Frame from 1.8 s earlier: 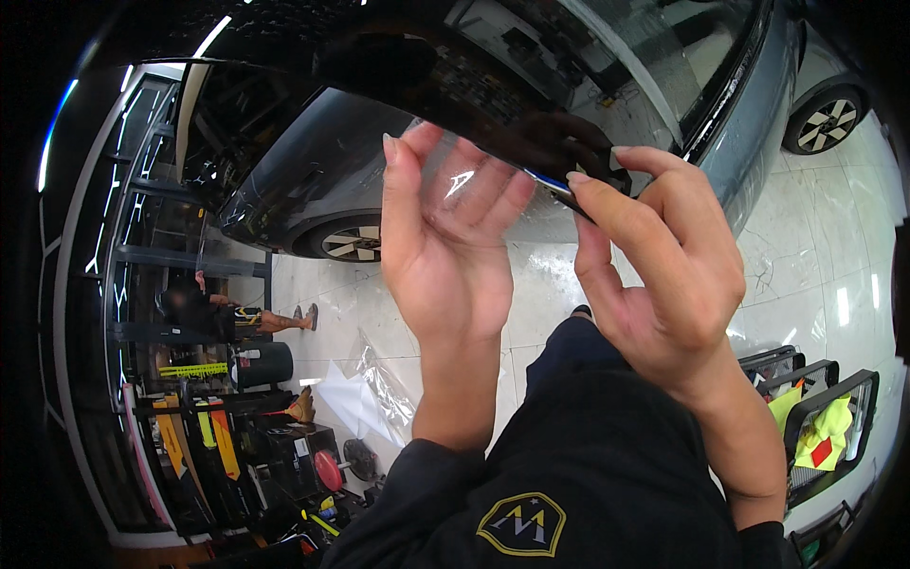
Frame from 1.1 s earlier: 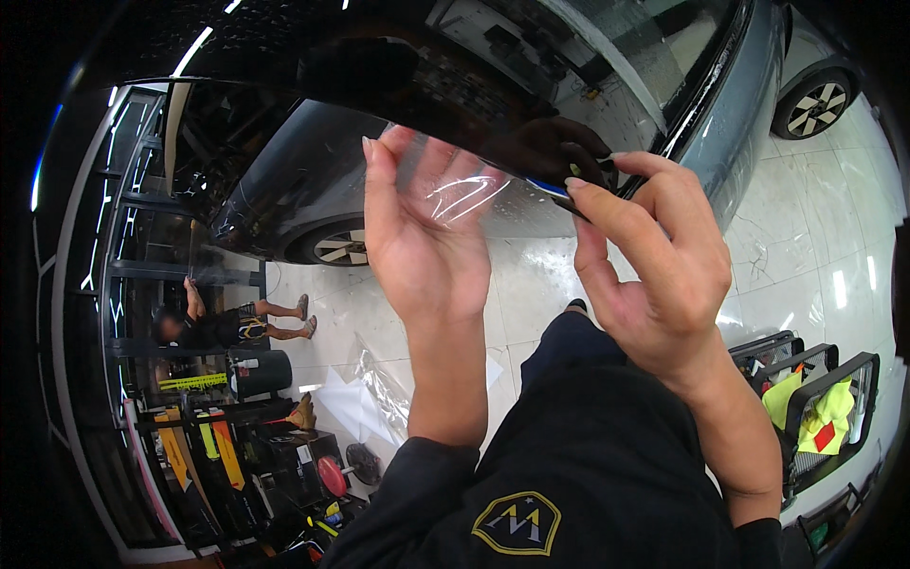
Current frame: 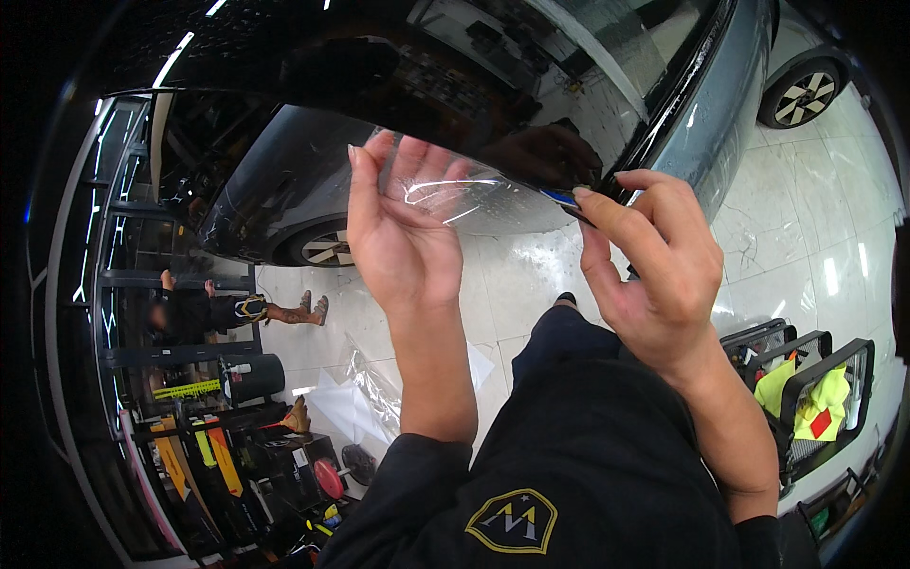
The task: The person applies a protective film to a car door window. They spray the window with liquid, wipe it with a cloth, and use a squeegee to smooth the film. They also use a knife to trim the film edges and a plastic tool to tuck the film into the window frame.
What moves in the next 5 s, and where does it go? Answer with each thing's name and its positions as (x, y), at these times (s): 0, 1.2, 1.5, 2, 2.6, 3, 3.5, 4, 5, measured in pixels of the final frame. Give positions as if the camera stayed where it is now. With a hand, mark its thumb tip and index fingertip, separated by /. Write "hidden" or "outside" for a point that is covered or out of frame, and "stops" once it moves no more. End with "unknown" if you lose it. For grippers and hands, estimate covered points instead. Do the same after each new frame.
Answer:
snap-off utility knife: (566, 202) (560, 208) (559, 205) (555, 200) (572, 219) (558, 205) (559, 201) (576, 207) (604, 223)
clear film offcut: (462, 196) (507, 203) (483, 209) (481, 210) (492, 212) (500, 215) (502, 214) (505, 214) (500, 220)
left hand: (345, 165)/(378, 146) (470, 245)/(580, 212) (420, 237)/(484, 173) (438, 219)/(462, 171) (437, 219)/(463, 172) (439, 212)/(476, 170) (434, 217)/(468, 172) (432, 215)/(462, 171) (431, 208)/(457, 175)
right hand: (602, 234)/(590, 199) (607, 244)/(600, 210) (602, 241)/(598, 210) (605, 234)/(597, 206) (617, 250)/(613, 218) (609, 236)/(600, 207) (610, 230)/(600, 202) (620, 235)/(612, 205) (640, 247)/(632, 222)

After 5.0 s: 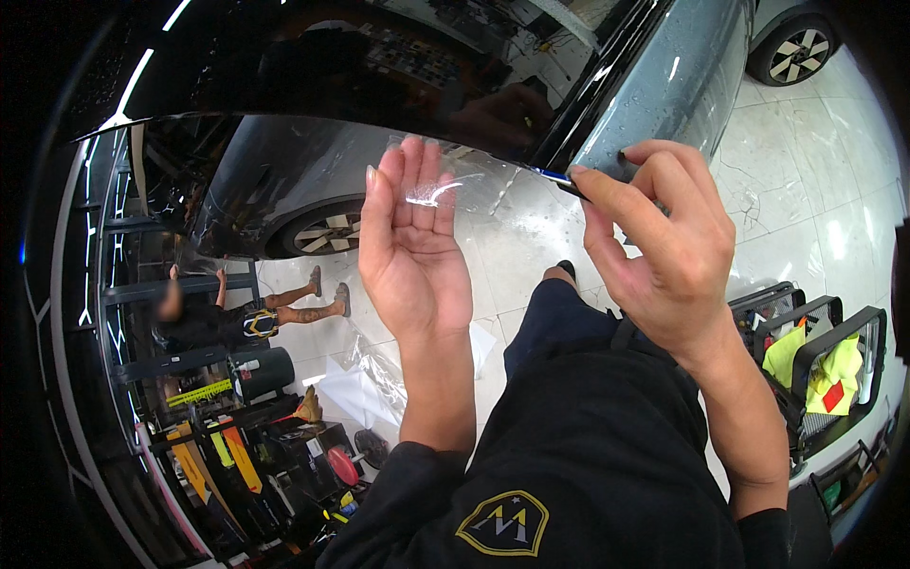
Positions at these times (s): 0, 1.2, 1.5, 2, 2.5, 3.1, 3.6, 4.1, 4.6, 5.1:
snap-off utility knife: (560, 179) (667, 303) (686, 325) (624, 352) (620, 373) (716, 402) (553, 385) (608, 385) (495, 405) (492, 391)
clear film offcut: (448, 189) (552, 239) (611, 348) (561, 408) stops
red squeegee card: (833, 395) (833, 395) (833, 395) (833, 395) (833, 395) (833, 395) (830, 380) (839, 362) hidden (478, 148)
left hand: (362, 186)/(392, 147) (572, 263)/(565, 271) (591, 309)/(586, 303) (622, 397)/(635, 361) (636, 383)/(659, 382) (733, 417)/(742, 412) (564, 390)/(557, 397) (619, 389)/(613, 384) (498, 404)/(510, 408) (493, 391)/(507, 396)
right hand: (611, 205)/(593, 174) (678, 323)/(676, 300) (683, 330)/(684, 341) (625, 387)/(625, 337) (629, 418)/(650, 366) (752, 441)/(749, 416) (830, 396)/(835, 386) (856, 359)/(855, 360) unknown

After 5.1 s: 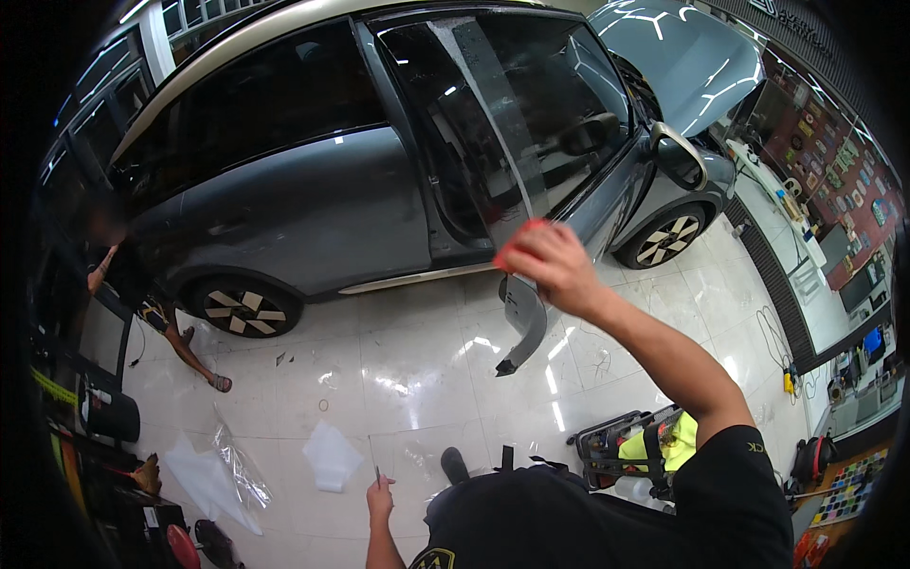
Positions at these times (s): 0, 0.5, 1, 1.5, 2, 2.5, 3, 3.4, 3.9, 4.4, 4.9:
snap-off utility knife: (378, 478) (381, 489) (388, 504) (399, 512) (431, 489) (415, 494) (521, 430) (519, 418) (570, 372) (579, 336) (580, 308)
red squeegee card: (518, 246) (463, 165) (493, 166) (504, 254) (556, 371) (686, 464) (686, 455) stops
left hand: (380, 477)/(391, 485) (385, 486)/(396, 495) (395, 503)/(405, 511) (406, 509)/(414, 517) (437, 489)/(436, 493) (422, 499)/(419, 502) (527, 440)/(534, 442) (526, 424)/(535, 416) (491, 303)/(471, 269) (489, 301)/(476, 289) (485, 296)/(480, 280)
right hand: (513, 249)/(504, 236) (471, 192)/(451, 177) (505, 173)/(495, 161) (505, 282)/(492, 270) (566, 371)/(557, 361) (694, 454)/(699, 450) (618, 456)/(617, 444) (532, 444)/(524, 431) (564, 388)/(563, 376) (582, 342)/(575, 338) (584, 312)/(578, 308)

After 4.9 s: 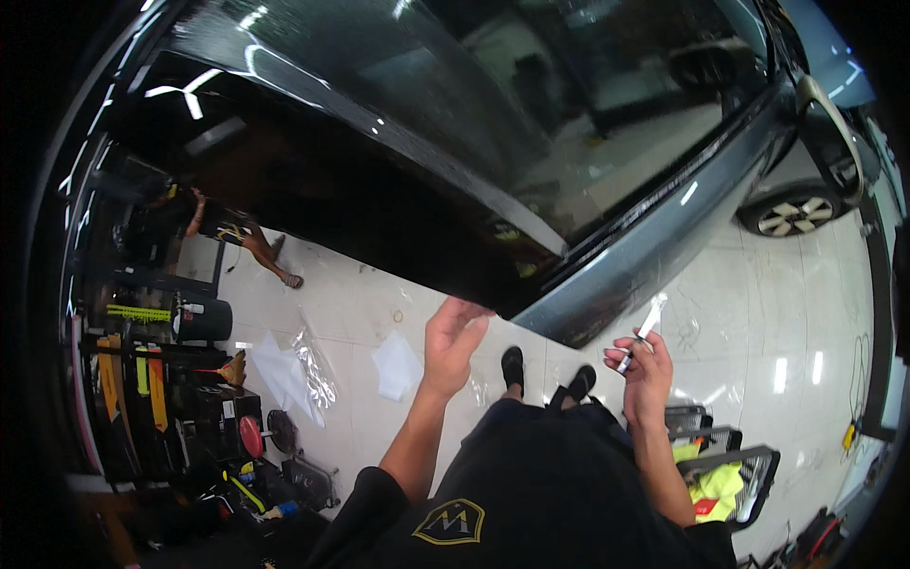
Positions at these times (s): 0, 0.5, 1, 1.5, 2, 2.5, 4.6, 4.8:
snap-off utility knife: (641, 336) (653, 297) (633, 226) (407, 104) (357, 6) (367, 21) (654, 502) (653, 504)
left hand: (486, 323)/(489, 295) (337, 258)/(368, 224) (128, 238)/(148, 179) unknown
right hand: (641, 346)/(640, 333) (647, 312)/(651, 291) (620, 256)/(627, 225) (445, 149)/(417, 91) (379, 25)/(406, 32) (419, 24)/(405, 56) (693, 503)/(695, 497) (686, 500)/(686, 491)

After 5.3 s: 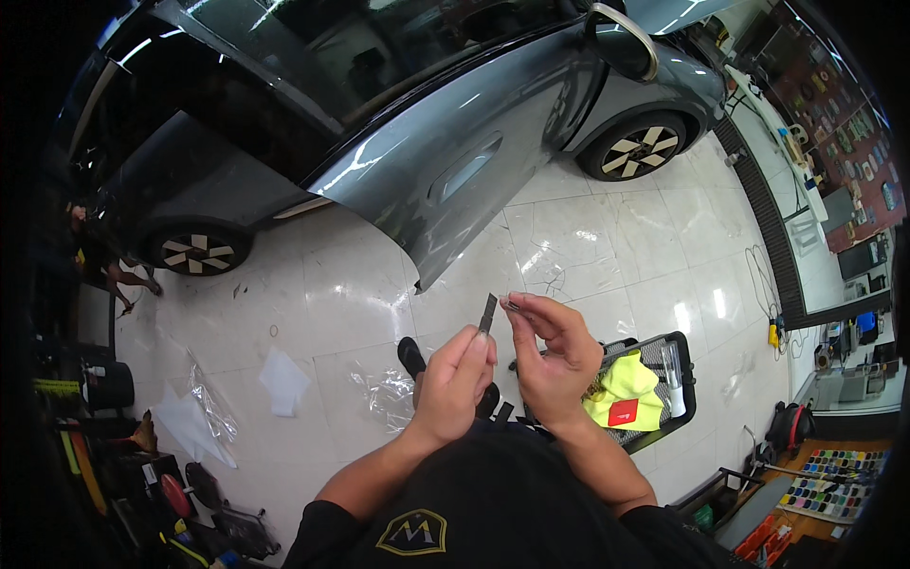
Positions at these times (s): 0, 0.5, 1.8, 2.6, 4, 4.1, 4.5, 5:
snap-off utility knife: (485, 324) (514, 326) (607, 309) (597, 324) (570, 334) (572, 345) (564, 360) (581, 301)
small knife end cap: (509, 304) (527, 305) (584, 347) (613, 312) hidden hidden hidden (580, 375)
left hand: (480, 337)/(491, 365) (510, 339)/(517, 366) (607, 308)/(602, 328) (595, 327)/(592, 348) (577, 336)/(583, 337) (579, 348)/(588, 352) (577, 356)/(575, 378) (592, 277)/(601, 296)
right hand: (514, 319)/(524, 297) (536, 319)/(542, 303) (595, 342)/(593, 341) (613, 323)/(617, 315) (560, 359)/(536, 357) (570, 369)/(541, 367) (549, 382)/(534, 382) (580, 383)/(573, 378)

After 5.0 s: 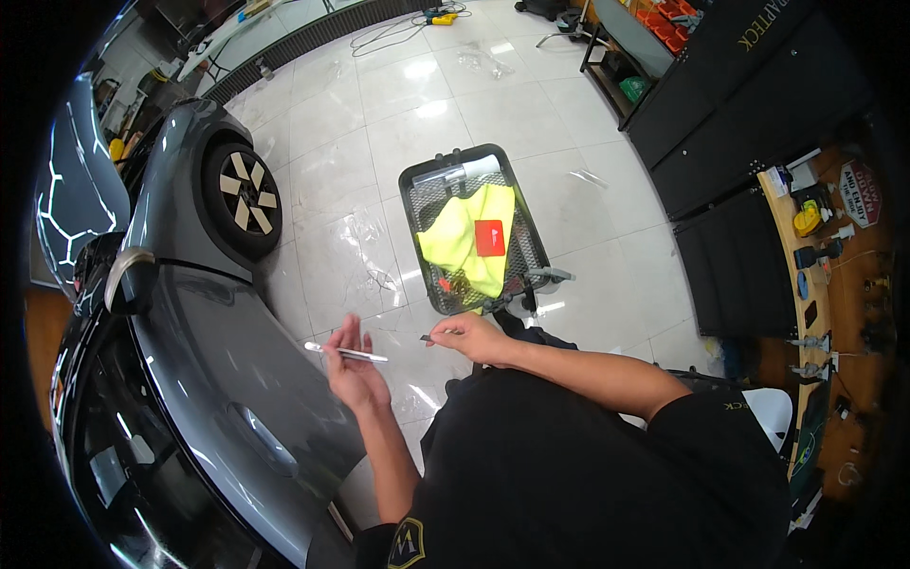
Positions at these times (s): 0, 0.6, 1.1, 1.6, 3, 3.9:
snap-off utility knife: (348, 353) (393, 338) (435, 221) (639, 197) hidden (493, 249)
neon yellow cloth: (469, 239) (469, 239) (469, 239) (469, 239) (505, 224) (505, 224)
small knife end cap: (428, 337) (480, 259) (653, 260) hidden hidden hidden
left hand: (323, 346)/(342, 330) (370, 321)/(379, 312) (422, 201)/(432, 194) (638, 175)/(636, 176) (522, 202)/(503, 212) (499, 244)/(499, 245)
right hand: (436, 339)/(432, 343) (488, 264)/(488, 262) (654, 264)/(648, 265) (793, 239)/(791, 241) (642, 230)/(647, 241) (459, 212)/(453, 213)

